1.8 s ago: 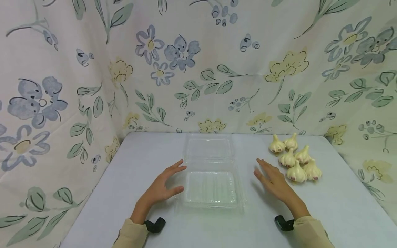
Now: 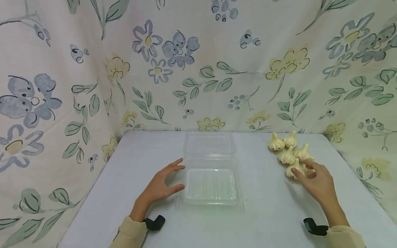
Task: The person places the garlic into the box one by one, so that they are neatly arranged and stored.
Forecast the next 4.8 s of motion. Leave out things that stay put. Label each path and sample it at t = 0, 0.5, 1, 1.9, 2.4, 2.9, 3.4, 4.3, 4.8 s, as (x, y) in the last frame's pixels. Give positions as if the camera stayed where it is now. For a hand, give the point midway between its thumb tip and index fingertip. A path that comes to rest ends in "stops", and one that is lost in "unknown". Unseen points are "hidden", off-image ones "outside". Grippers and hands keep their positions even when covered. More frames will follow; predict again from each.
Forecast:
white garlic bulb: (295, 171) (296, 171) (295, 171) (294, 171) (293, 169) (288, 165) (278, 163) (254, 162) (246, 160)
right hand: (298, 166) (298, 170) (296, 171) (295, 171) (294, 169) (289, 166) (279, 163) (256, 162) (247, 160)

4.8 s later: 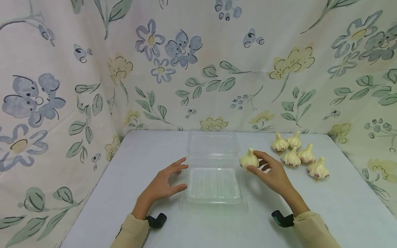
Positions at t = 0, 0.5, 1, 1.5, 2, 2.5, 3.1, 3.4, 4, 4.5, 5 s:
white garlic bulb: (249, 161) (238, 161) (230, 163) (221, 165) (214, 169) (207, 171) (200, 173) stops
right hand: (250, 161) (239, 161) (230, 163) (220, 166) (213, 170) (204, 171) (197, 174) (196, 174) (197, 172) stops

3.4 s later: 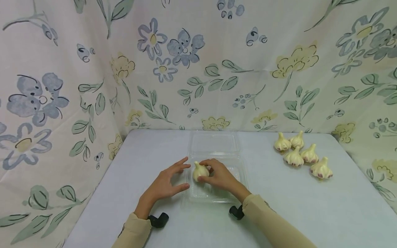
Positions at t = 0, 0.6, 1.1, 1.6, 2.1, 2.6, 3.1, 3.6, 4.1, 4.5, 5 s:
right hand: (198, 173) (199, 171) (199, 171) (201, 170) (209, 167) (221, 162) (238, 160) (250, 164) (261, 166) (269, 168) (285, 168)

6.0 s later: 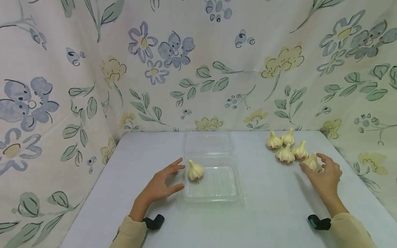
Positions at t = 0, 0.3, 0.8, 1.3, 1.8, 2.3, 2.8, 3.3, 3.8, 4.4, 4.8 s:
white garlic bulb: (311, 164) (311, 164) (311, 164) (310, 164) (306, 161) (293, 157) (280, 157) (269, 154) (260, 151) (247, 153) (240, 154)
right hand: (311, 160) (315, 161) (313, 163) (314, 164) (310, 162) (294, 158) (282, 157) (271, 153) (260, 152) (247, 154) (241, 157)

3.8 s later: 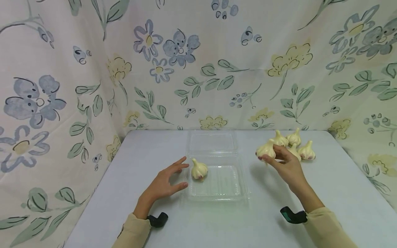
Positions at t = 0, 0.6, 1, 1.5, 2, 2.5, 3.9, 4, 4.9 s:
white garlic bulb: (265, 152) (252, 153) (245, 155) (238, 157) (229, 161) (221, 166) (205, 185) stops
right hand: (266, 152) (252, 153) (245, 157) (238, 158) (228, 161) (218, 167) (203, 188) stops

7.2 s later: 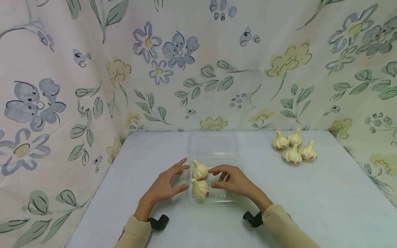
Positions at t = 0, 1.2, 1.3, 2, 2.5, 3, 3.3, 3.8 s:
right hand: (209, 181) (229, 169) (231, 168) (244, 164) (259, 164) (275, 163) (282, 162) (295, 160)

